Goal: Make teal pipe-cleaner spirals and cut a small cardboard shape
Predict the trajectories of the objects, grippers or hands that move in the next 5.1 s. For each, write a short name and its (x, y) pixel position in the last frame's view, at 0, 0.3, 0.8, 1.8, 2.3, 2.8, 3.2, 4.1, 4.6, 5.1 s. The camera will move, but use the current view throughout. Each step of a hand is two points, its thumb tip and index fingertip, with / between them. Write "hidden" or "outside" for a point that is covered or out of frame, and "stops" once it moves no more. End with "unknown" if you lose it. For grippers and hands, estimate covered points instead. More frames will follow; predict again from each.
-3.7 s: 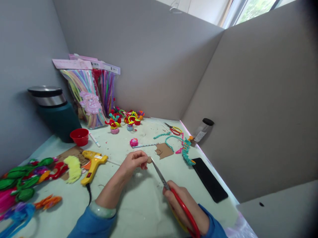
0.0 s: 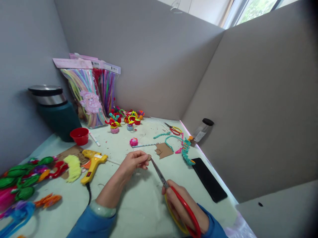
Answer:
large scissors with red and yellow handles: (169, 188) (169, 188) (169, 187) (169, 188) (171, 188) (172, 189) (178, 184) (168, 173) (176, 175) (176, 175)
small round cardboard cutout: (150, 157) (149, 161) (150, 160) (149, 160) (150, 162) (149, 163) (154, 157) (152, 151) stops
left hand: (149, 155)/(148, 159) (150, 159)/(148, 162) (149, 157)/(147, 160) (149, 157)/(147, 160) (150, 158)/(149, 161) (150, 159)/(148, 163) (155, 155)/(153, 157) (153, 149)/(152, 152) (151, 148)/(148, 151) (151, 149)/(148, 153)

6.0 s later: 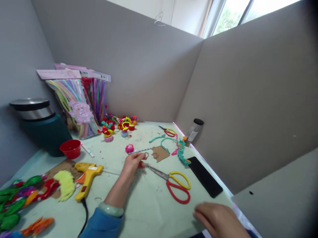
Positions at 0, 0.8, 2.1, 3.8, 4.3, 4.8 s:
large scissors with red and yellow handles: (169, 179) (155, 166) (169, 148) stops
small round cardboard cutout: (146, 155) (145, 152) (151, 160) (151, 163) (151, 158) hidden
long teal pipe cleaner: (166, 139) (166, 139) hidden hidden (158, 120) (144, 143)
left hand: (146, 154)/(146, 156) (145, 152)/(145, 155) (152, 159)/(150, 162) (151, 162)/(149, 164) (152, 161)/(150, 159) (153, 156)/(152, 160)
right hand: (193, 205)/(192, 213) (164, 175)/(160, 170) (153, 157)/(152, 162) unknown

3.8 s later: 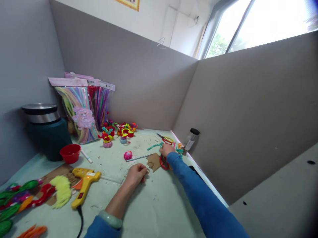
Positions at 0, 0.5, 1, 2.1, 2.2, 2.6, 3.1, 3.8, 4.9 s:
long teal pipe cleaner: hidden (157, 128) (142, 150) (144, 149) (146, 152) (143, 145) (149, 151) (135, 162) (148, 148)

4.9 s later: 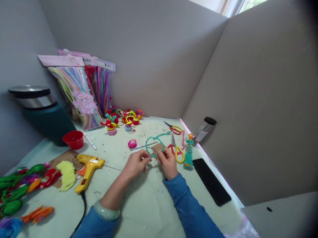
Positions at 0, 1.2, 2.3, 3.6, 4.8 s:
long teal pipe cleaner: (153, 138) (149, 138) (150, 137) (173, 155) (171, 153)
left hand: (153, 159)/(151, 159) (154, 158)/(153, 159) (152, 156)/(151, 158) (152, 160)/(154, 163) (164, 183)/(161, 185)
right hand: (158, 152)/(159, 155) (156, 155)/(156, 156) (155, 156)/(156, 158) (158, 156)/(161, 162) (174, 143)/(171, 149)

